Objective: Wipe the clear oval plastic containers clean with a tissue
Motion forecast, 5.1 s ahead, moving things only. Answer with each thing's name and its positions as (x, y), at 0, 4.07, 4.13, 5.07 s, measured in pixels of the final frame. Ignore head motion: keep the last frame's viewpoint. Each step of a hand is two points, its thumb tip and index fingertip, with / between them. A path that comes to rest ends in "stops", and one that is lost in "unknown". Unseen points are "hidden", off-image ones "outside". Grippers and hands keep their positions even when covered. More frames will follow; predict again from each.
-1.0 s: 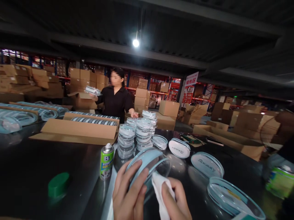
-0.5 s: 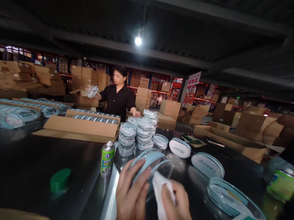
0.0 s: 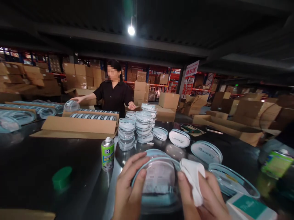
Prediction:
clear oval container with light blue trim: (157, 180) (161, 204) (160, 205) (144, 193)
white tissue: (193, 177) hidden hidden (180, 181)
left hand: (142, 168)/(149, 160) (152, 166)/(159, 173) (154, 171)/(161, 177) (134, 154)/(140, 153)

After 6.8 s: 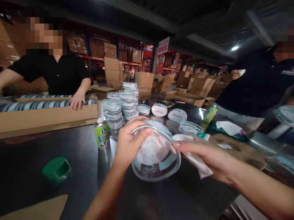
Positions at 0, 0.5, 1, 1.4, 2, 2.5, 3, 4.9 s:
clear oval container with light blue trim: (155, 150) (155, 152) (158, 156) (151, 149) (152, 148) (155, 146) (156, 144) (149, 133)
white tissue: (193, 154) (191, 159) (195, 161) (183, 146) (183, 147) (183, 144) (183, 138) hidden
left hand: (150, 126)/(151, 127) (155, 128)/(155, 131) (157, 131)/(158, 132) (143, 121)/(144, 121) (145, 123)/(145, 128) (148, 124)/(148, 129) (145, 120)/(146, 123) (131, 118)/(133, 116)
right hand: (172, 142)/(173, 147) (173, 148)/(165, 146) (176, 150)/(168, 150) (165, 133)/(160, 137) (164, 140)/(157, 132) (167, 139)/(160, 132) (169, 127)/(167, 135) unknown

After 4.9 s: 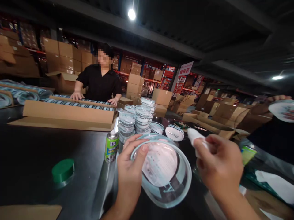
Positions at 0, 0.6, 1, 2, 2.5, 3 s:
clear oval container with light blue trim: (162, 169) (158, 167) (162, 181) (167, 185) (162, 181) (157, 177)
white tissue: hidden (209, 152) (214, 156) (196, 188) (203, 204) (201, 209)
left hand: (145, 143)/(146, 141) (134, 135)/(134, 136) (149, 145)/(151, 145) (164, 183)/(162, 168) unknown

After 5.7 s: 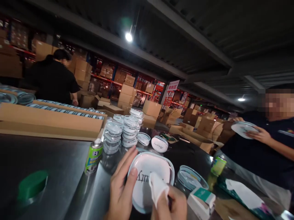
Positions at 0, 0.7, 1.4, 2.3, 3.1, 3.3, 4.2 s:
clear oval container with light blue trim: (151, 180) (148, 174) (151, 177) (137, 162) (137, 158) (139, 160) (150, 168)
white tissue: hidden (156, 177) (147, 176) (124, 189) (185, 179) (191, 179) (179, 172)
left hand: (134, 166)/(137, 152) (130, 162)/(132, 151) (133, 166)/(137, 154) (122, 150)/(119, 143) (123, 155)/(128, 147) (126, 157)/(130, 149) (135, 161)/(131, 150)

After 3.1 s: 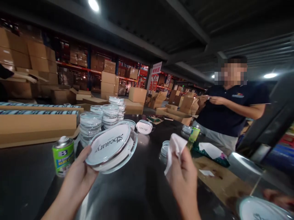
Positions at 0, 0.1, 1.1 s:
clear oval container with light blue trim: (112, 147) (115, 147) (123, 154)
white tissue: (156, 156) (163, 154) (154, 150)
left hand: (94, 147)/(100, 137) (98, 148)/(104, 139) (99, 151)/(98, 140)

